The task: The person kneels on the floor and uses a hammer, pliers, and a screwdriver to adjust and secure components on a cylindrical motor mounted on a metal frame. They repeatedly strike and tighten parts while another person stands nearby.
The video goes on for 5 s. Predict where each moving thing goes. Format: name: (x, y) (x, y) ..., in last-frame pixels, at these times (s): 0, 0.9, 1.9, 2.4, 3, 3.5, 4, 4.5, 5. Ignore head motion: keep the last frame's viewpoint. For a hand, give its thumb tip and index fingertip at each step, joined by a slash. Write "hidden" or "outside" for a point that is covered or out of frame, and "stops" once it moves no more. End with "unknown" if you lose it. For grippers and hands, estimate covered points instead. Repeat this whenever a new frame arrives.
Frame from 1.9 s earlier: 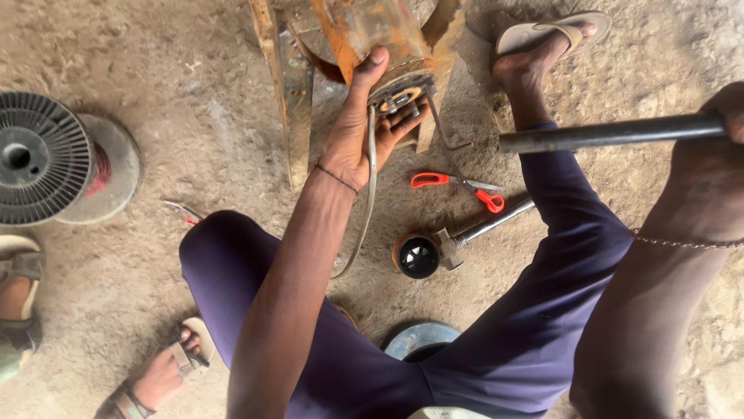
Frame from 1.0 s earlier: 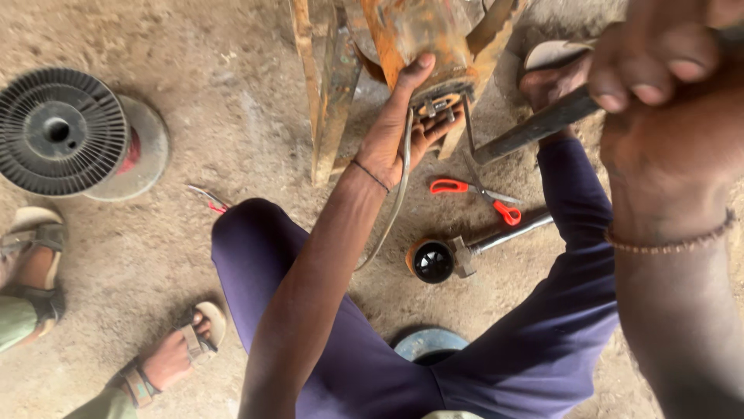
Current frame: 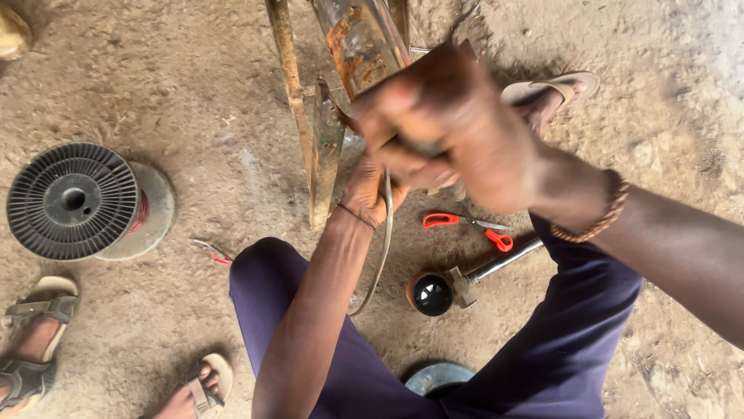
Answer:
metal pipe: (424, 142) hidden (467, 245) (456, 239) (631, 196) stops
red-handled scissors: (470, 221) (470, 221) (470, 221) (470, 221) (461, 211) (515, 177) (498, 194) (483, 224) (449, 222)
rusty cylindrical motor with cable: (365, 47) (344, 40) (344, 40) (344, 40) (344, 40) (344, 40) (344, 40) (344, 40) (360, 57)
left hand: (387, 124)/(414, 129) (345, 147)/(372, 158) (353, 169)/(360, 176) (377, 161)/(372, 159) (380, 156)/(370, 162) (328, 131)/(339, 129) (139, 119)/(6, 129) (291, 133)/(278, 106) (358, 139)/(381, 133)
right hand: (410, 127)/(421, 158) (427, 226)/(427, 232) (397, 240)/(395, 232) (471, 215)/(470, 210) (470, 216)/(482, 201) (488, 192)/(499, 185) (477, 197)/(484, 195) (482, 231)/(481, 219) (443, 218)/(427, 209)

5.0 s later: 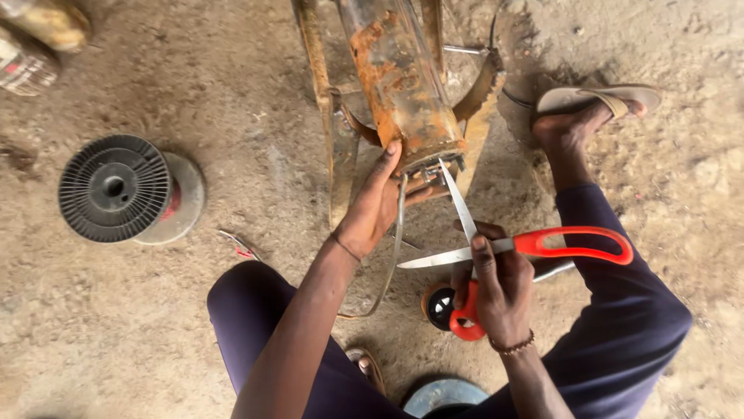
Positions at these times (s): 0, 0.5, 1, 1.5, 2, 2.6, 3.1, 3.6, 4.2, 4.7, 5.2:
red-handled scissors: (486, 248) (488, 246) (503, 265) (501, 238) (502, 217) (578, 186) (501, 245) (494, 172) (516, 209) (558, 200) (475, 279)
rusty cylindrical motor with cable: (395, 68) (399, 81) (403, 90) (398, 84) (397, 75) (400, 71) (399, 66) (400, 48) (393, 38) (401, 47) (400, 42)
left hand: (389, 154)/(414, 144) (404, 146)/(434, 143) (389, 146)/(441, 138) (367, 154)/(442, 138) (369, 148)/(436, 134) (374, 145)/(444, 132) (393, 142)/(426, 147) (420, 134)/(445, 132) (421, 130)/(441, 125) (430, 131)/(452, 139) (436, 132)/(459, 137)
right hand: (478, 240)/(461, 228) (485, 243)/(469, 230) (493, 261)/(469, 251) (469, 244)/(465, 231) (501, 237)/(487, 200) (511, 200)/(521, 205) (464, 242)/(469, 227) (516, 172)/(526, 166) (535, 192)/(525, 172) (558, 190)/(563, 177) (550, 76)/(542, 79)

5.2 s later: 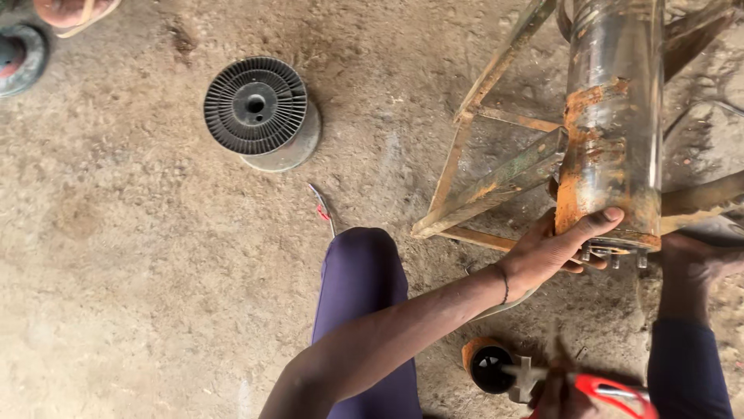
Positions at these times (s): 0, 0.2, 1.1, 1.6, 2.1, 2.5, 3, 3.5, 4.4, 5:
red-handled scissors: (564, 377) (567, 375) (546, 361) (544, 359) (538, 357) (535, 356) (537, 358) (536, 358) (616, 382) (579, 350)
rusty cylindrical motor with cable: (613, 116) (610, 114) (610, 104) (609, 101) (609, 104) (612, 105) (612, 105) (609, 106) (603, 133) (605, 144)
left hand: (609, 220)/(610, 230) (601, 218)/(603, 232) (597, 208)/(595, 217) (596, 210)/(594, 213) (592, 209)/(598, 228) (590, 210)/(597, 226) (589, 210)/(594, 219) (589, 211)/(590, 214) (570, 214)/(579, 221) (572, 214)/(584, 219)
right hand: (736, 218)/(719, 214) (742, 210)/(727, 207) (742, 208)/(729, 204) (737, 207)/(728, 203) (739, 206)/(733, 201) outside/(743, 202) outside outside (585, 366)/(599, 334) (550, 334)/(562, 325)

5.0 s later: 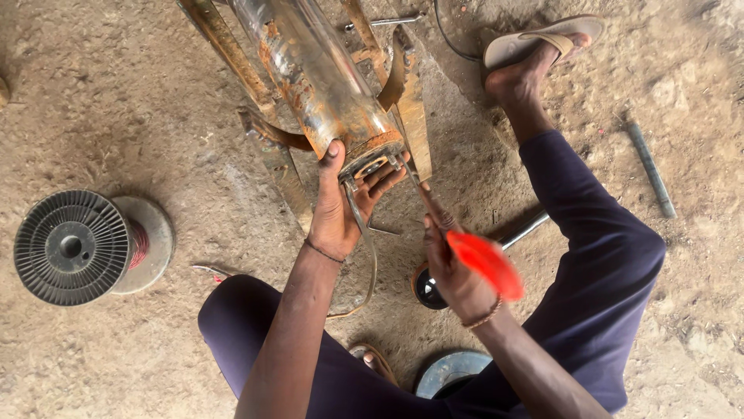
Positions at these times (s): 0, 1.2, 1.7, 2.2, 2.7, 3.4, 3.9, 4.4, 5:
red-handled scissors: (448, 230) (444, 222) (482, 186) (457, 200) (437, 211) stops
L-shaped hex key: (384, 230) (384, 230) (384, 230) (384, 230) (399, 219) (421, 203) (420, 180) (404, 174) (382, 162)
rusty cylindrical motor with cable: (316, 70) (321, 75) (333, 98) (312, 87) (269, 47) (294, 67) (308, 84) (319, 87) (268, 57)
left hand: (330, 148)/(373, 131) (326, 142)/(378, 135) (326, 146)/(375, 135) (337, 146)/(368, 126) (369, 127)/(407, 144) (355, 143)/(387, 117) (334, 144)/(381, 139) (340, 143)/(384, 137) (394, 158)/(415, 136)
right hand: (428, 233)/(434, 218) (437, 207)/(417, 193) (452, 194)/(437, 167) (452, 207)/(465, 196) (377, 228)/(379, 201) (422, 206)/(427, 194) (434, 172)/(441, 168) (426, 163)/(430, 163) (425, 138)/(422, 151)

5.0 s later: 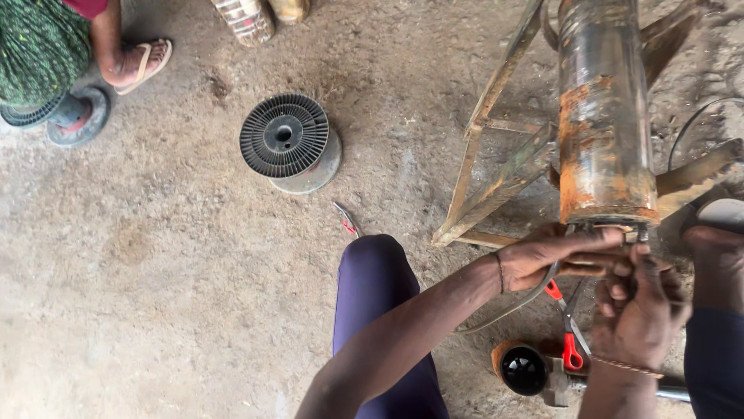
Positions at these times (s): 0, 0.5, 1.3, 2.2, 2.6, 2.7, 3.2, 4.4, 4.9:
L-shaped hex key: (643, 247) (646, 241) (644, 277) (648, 273) (660, 278) (664, 280) (663, 291) hidden hidden
left hand: (599, 247)/(615, 240) (623, 244)/(632, 262) (643, 266)/(639, 262) (651, 262)/(649, 258) (629, 268)/(634, 268) (632, 268)/(624, 261) (627, 266)/(627, 262) (636, 221)/(631, 224) (626, 228)/(616, 242)
right hand: (648, 250)/(637, 259) (655, 245)/(656, 255) (694, 297)/(641, 287) (675, 284)/(653, 296) (650, 308)/(628, 309) (648, 301)/(623, 305) (650, 320)/(626, 328) unknown

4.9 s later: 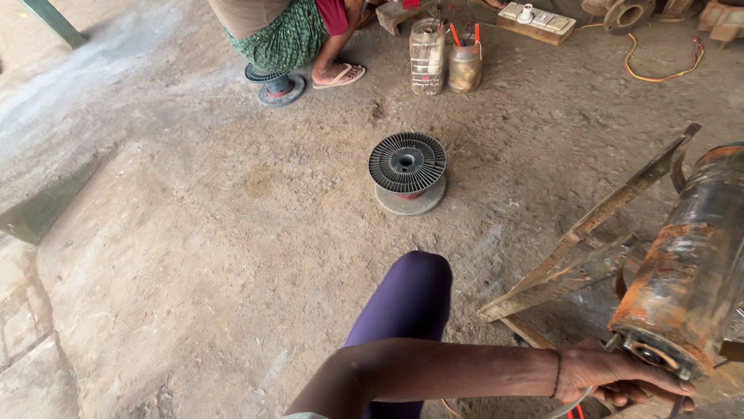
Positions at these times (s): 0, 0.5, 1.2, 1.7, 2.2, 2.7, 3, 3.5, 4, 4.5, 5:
L-shaped hex key: hidden hidden outside outside outside (624, 410) (610, 410) (611, 412) outside outside outside
left hand: (682, 390)/(665, 401) (633, 373)/(711, 405) (657, 399)/(648, 404) (658, 402)/(649, 402) (657, 404)/(650, 401) (642, 402)/(626, 402) (616, 393)/(589, 321) (685, 418)/(716, 392) outside outside outside/(666, 342)

